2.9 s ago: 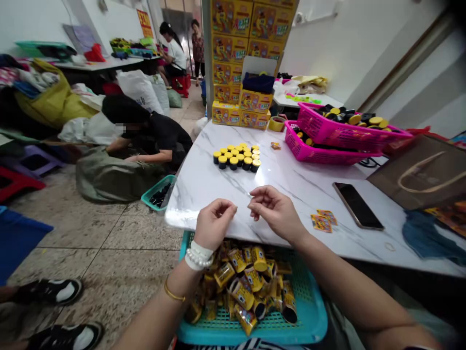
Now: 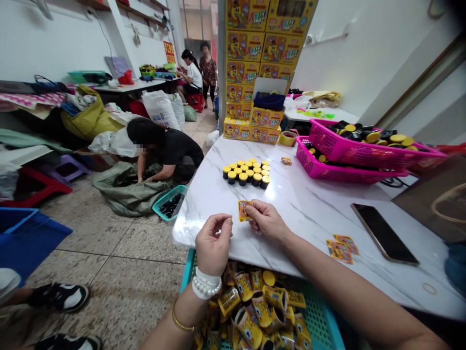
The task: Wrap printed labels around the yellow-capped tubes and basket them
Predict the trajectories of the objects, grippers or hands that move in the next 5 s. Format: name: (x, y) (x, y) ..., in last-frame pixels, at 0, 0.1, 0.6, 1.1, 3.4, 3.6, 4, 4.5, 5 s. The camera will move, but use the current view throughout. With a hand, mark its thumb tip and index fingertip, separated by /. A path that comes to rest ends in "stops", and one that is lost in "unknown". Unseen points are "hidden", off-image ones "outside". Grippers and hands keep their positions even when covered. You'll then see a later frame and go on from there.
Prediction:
yellow printed label: (245, 210) (245, 209) (238, 225) (241, 226) hidden (230, 221) (236, 225) (239, 204) (233, 197)
black tube with yellow cap: (265, 182) (265, 182) (265, 182) (265, 182) (265, 182) (265, 182) (265, 182) (269, 184) (251, 188)
left hand: (234, 219)/(232, 218) (241, 220)/(235, 217) (236, 225)/(238, 224) (238, 222)/(239, 227) unknown
right hand: (245, 206)/(248, 215) (245, 206)/(245, 216) (239, 223)/(241, 225) (237, 217)/(241, 222) unknown

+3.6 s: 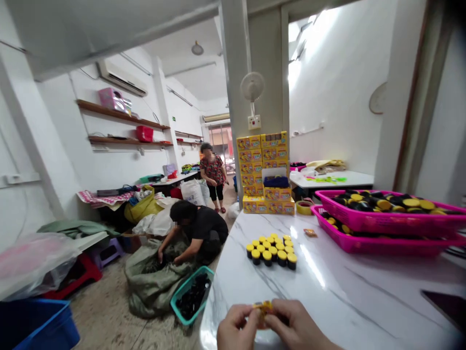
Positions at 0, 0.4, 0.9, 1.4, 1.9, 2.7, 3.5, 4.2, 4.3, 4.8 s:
yellow printed label: (263, 312) (270, 318) (270, 288) (261, 278) (262, 282) (267, 278) (268, 284) stops
black tube with yellow cap: (292, 261) (292, 261) (298, 262) (277, 266) (272, 280) (276, 278) (272, 283) stops
right hand: (262, 314)/(270, 330) (280, 280)/(286, 292) (293, 260)/(303, 260) (282, 270)/(281, 261) (278, 286)/(276, 273) (280, 288)/(278, 271) (274, 294)/(272, 278) (278, 290)/(274, 277) (277, 289)/(275, 278) (276, 291)/(270, 273)

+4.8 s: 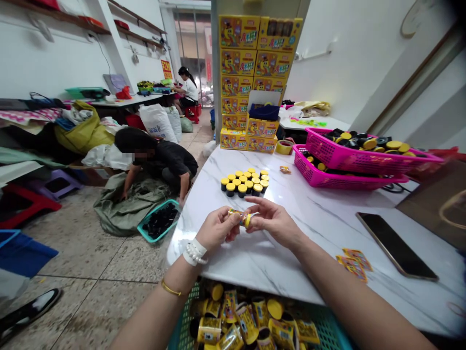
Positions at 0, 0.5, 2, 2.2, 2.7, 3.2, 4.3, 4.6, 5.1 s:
yellow printed label: (239, 217) (241, 219) (241, 222) (239, 219) (247, 234) outside hidden hidden hidden
black tube with yellow cap: (242, 219) (244, 222) (244, 223) (243, 220) (241, 233) (275, 308) stops
yellow printed label: hidden hidden hidden hidden hidden (365, 269) (251, 205) (251, 212) (253, 208)
left hand: (242, 212)/(239, 221) (242, 217)/(242, 226) (242, 223)/(245, 216) (241, 225)/(242, 213) (249, 231)/(252, 227) (254, 222)/(251, 222) (253, 204)/(245, 207) (256, 207)/(248, 211) (250, 204)/(250, 205)
right hand: (248, 225)/(242, 208) (248, 227)/(249, 220) (250, 228)/(250, 219) (250, 225)/(245, 211) (234, 248)/(235, 235) (340, 273)/(328, 254) (246, 213)/(246, 208) (251, 205)/(252, 211) (255, 200)/(250, 212)

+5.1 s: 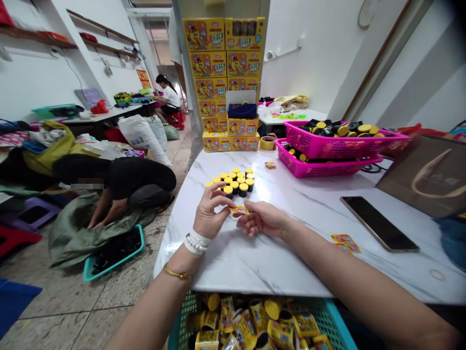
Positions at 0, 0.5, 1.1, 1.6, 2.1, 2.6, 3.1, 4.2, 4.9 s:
yellow printed label: (239, 210) (237, 211) (241, 203) (239, 201) (236, 205) (230, 204) (225, 201) (227, 206) (224, 206)
black tube with yellow cap: (243, 190) (243, 190) (243, 190) (243, 190) (243, 190) (243, 189) (241, 190) (236, 206) (234, 205)
left hand: (234, 207)/(235, 208) (236, 205)/(231, 212) (228, 196)/(231, 206) (230, 201)/(232, 202) (235, 205)/(234, 203) (232, 203)/(228, 206) (222, 199)/(223, 200) (227, 199)/(227, 206) (231, 204)/(231, 205)
right hand: (240, 202)/(237, 215) (239, 202)/(243, 212) (245, 194)/(247, 207) (245, 197)/(249, 211) (241, 202)/(246, 215) (239, 193)/(241, 187) (240, 192)/(244, 185) (232, 207)/(241, 201) (236, 214)/(235, 200)

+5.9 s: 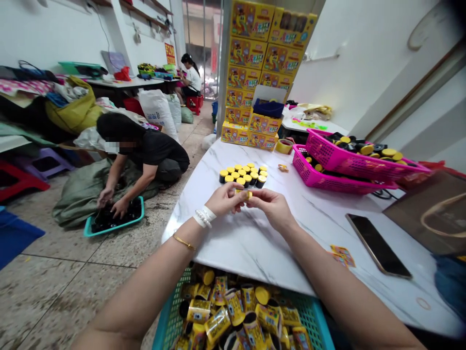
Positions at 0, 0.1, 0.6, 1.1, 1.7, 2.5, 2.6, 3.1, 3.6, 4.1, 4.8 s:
yellow printed label: (241, 194) (241, 196) (240, 202) (241, 211) hidden hidden hidden hidden hidden hidden hidden
black tube with yellow cap: (245, 195) (244, 196) (243, 203) (245, 211) hidden hidden hidden hidden hidden hidden hidden
yellow printed label: hidden hidden hidden hidden (334, 248) (253, 199) (247, 197) (259, 198) (258, 195) (257, 195) (247, 192)
yellow printed label: hidden hidden hidden hidden hidden (255, 206) (248, 204) (247, 219) stops
left hand: (250, 195)/(247, 192) (249, 190)/(246, 193) (248, 186)/(246, 205) (250, 190)/(248, 213) (261, 209)/(260, 204) (259, 205)/(251, 207) (253, 201)/(243, 208) (251, 202)/(243, 205) (252, 192)/(250, 199) (253, 193)/(251, 201) (251, 193)/(245, 200)
right hand: (249, 198)/(247, 193) (247, 201)/(248, 192) (249, 202)/(248, 199) (245, 216)/(246, 209) (326, 254)/(324, 243) (256, 190)/(256, 185) (247, 193)/(247, 188) (258, 195)/(260, 200) (264, 187)/(261, 199) (262, 189)/(259, 198) (250, 196)/(249, 199)

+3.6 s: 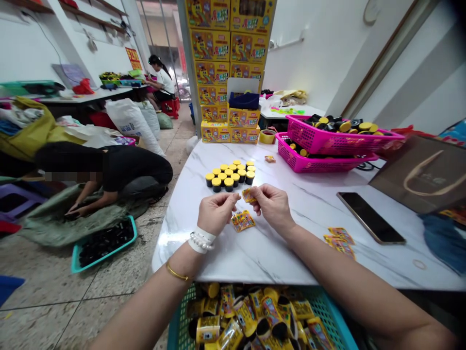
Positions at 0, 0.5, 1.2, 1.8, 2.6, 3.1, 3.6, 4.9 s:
yellow printed label: (248, 195) (247, 196) (236, 195) (215, 187) (214, 188) (220, 190) (222, 192) (230, 197)
black tube with yellow cap: (229, 184) (229, 184) (229, 184) (227, 183) (233, 186) (231, 183) (231, 189) (234, 195)
left hand: (240, 194)/(241, 201) (242, 195)/(242, 202) (240, 195)/(236, 203) (214, 187)/(214, 187) (208, 186)/(208, 187) (215, 187)/(214, 189) (220, 187)/(223, 189) (231, 191)/(231, 189)
right hand: (252, 186)/(252, 198) (251, 188)/(250, 198) (240, 198)/(240, 200) (224, 183)/(227, 179) (230, 190)/(229, 180) (235, 181)/(235, 181) (229, 192)/(237, 187) (234, 201)/(234, 189)

